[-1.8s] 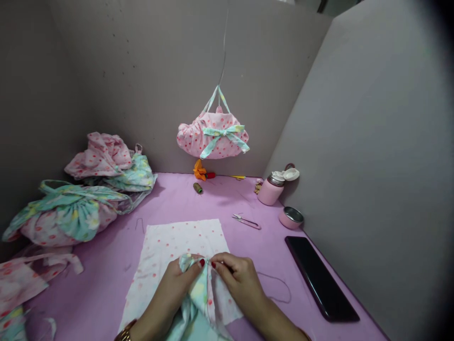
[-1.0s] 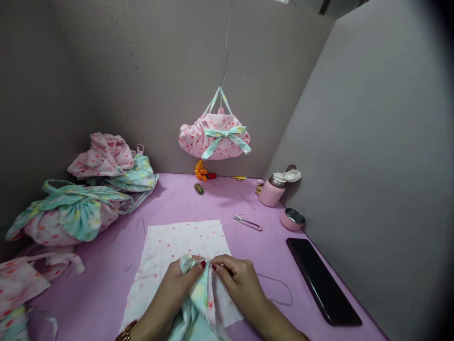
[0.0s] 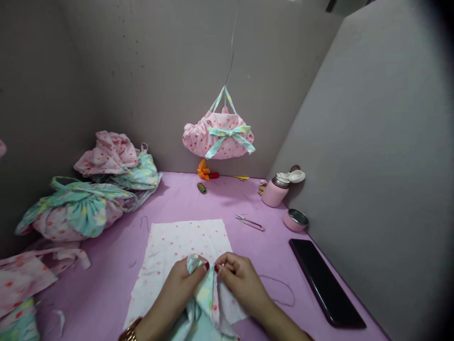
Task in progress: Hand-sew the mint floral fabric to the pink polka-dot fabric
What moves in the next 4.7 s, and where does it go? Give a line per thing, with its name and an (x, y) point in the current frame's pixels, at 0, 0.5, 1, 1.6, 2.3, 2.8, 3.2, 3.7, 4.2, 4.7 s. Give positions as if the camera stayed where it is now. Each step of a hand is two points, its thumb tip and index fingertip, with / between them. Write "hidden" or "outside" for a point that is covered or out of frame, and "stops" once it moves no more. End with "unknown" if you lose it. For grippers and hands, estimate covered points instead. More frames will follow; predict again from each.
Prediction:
sewing needle with thread: (214, 265) (214, 267) (214, 264) (218, 265) (428, 264) (237, 259) (294, 297) (216, 266) stops
right hand: (215, 267)/(216, 274) (213, 266)/(215, 271) (216, 261)/(217, 261) (225, 259)/(220, 266) (307, 223)/(306, 220) (237, 260)/(240, 268) (294, 288)/(285, 299) (217, 265)/(218, 270) (222, 261)/(222, 265) (225, 268)/(213, 270)

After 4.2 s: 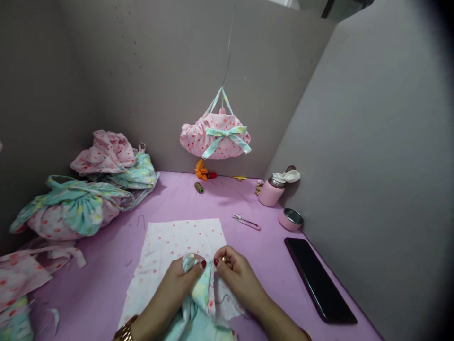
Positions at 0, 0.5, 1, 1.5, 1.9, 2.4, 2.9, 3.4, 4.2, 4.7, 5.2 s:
sewing needle with thread: (214, 261) (213, 263) (212, 264) (212, 265) (211, 266) (212, 267) (212, 269) (213, 270) (207, 272) (291, 234) (218, 273)
right hand: (218, 259)/(218, 263) (220, 266)/(209, 268) (220, 267)/(206, 264) (219, 268)/(208, 262) (218, 270)/(208, 269) (216, 271)/(211, 275) (213, 271)/(212, 275) (214, 271)/(211, 276) (211, 272)/(205, 271) (302, 225)/(305, 232) (220, 271)/(219, 273)

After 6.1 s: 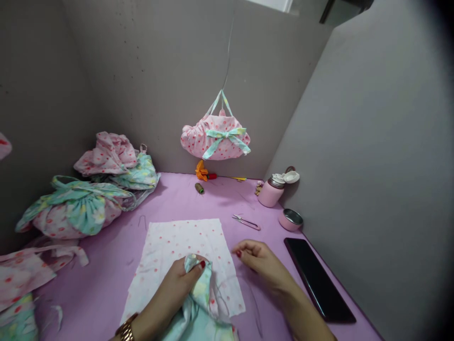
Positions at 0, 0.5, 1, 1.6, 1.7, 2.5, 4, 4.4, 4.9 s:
sewing needle with thread: (235, 252) (219, 255) (213, 265) (212, 265) stops
right hand: (240, 263)/(234, 262) (220, 255)/(220, 260) (221, 269)/(207, 266) (219, 269)/(207, 269) (219, 271)/(209, 264) (216, 271)/(209, 275) (212, 269)/(212, 273) stops

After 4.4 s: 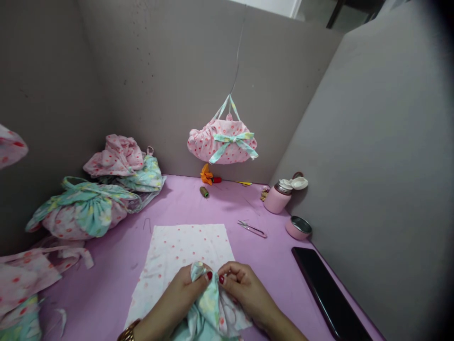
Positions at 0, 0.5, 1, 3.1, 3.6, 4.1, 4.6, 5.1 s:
mint floral fabric with pink polka-dot layer: (208, 309) (208, 310) (205, 310) (203, 302) (205, 309) (204, 319) (200, 324) (196, 321)
sewing needle with thread: (216, 275) (216, 275) (215, 273) hidden hidden (442, 327) (249, 282) (205, 272)
left hand: (215, 272)/(214, 283) (215, 272)/(214, 284) (217, 273)/(213, 285) (212, 267)/(208, 279) (210, 271)/(211, 281) (209, 271)/(212, 280) (208, 270)/(215, 273) (203, 272)/(199, 286)

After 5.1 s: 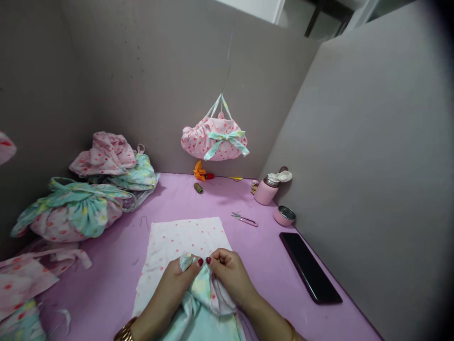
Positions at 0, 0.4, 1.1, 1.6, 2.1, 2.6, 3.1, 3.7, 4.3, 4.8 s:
sewing needle with thread: (206, 260) (212, 259) (209, 263) (209, 266) (206, 268) (208, 269) (209, 268) (206, 269) (203, 273) (304, 235)
left hand: (205, 259)/(202, 273) (204, 260)/(205, 271) (206, 260)/(211, 264) (205, 262)/(208, 269) (205, 267)/(206, 275) (205, 266)/(201, 276) (207, 265)/(203, 275) (208, 265)/(204, 275) (210, 269)/(205, 280) (209, 269)/(206, 282)
right hand: (207, 256)/(212, 266) (218, 260)/(212, 267) (216, 268)/(202, 266) (214, 269)/(205, 269) (212, 271)/(202, 270) (208, 270)/(208, 277) (209, 269)/(207, 275) (206, 267)/(208, 275) (209, 273)/(202, 274) (312, 225)/(318, 233)

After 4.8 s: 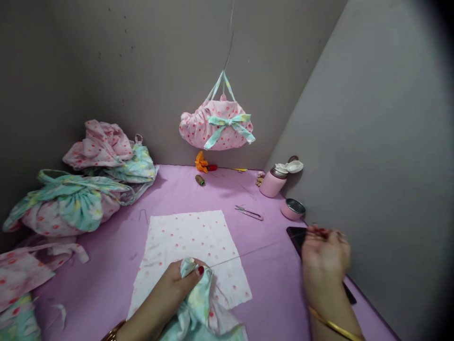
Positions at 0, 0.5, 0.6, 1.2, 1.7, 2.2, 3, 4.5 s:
sewing needle with thread: (316, 232) (232, 250) (246, 231) (213, 265) (213, 260) (210, 265) (209, 268) (208, 273)
right hand: (326, 221)/(333, 231) (231, 250)/(231, 257) (247, 229)/(248, 235) (211, 269)/(214, 274) (219, 259)/(212, 266) (216, 269)/(203, 270) (215, 271)/(203, 274) (208, 275)/(205, 280)

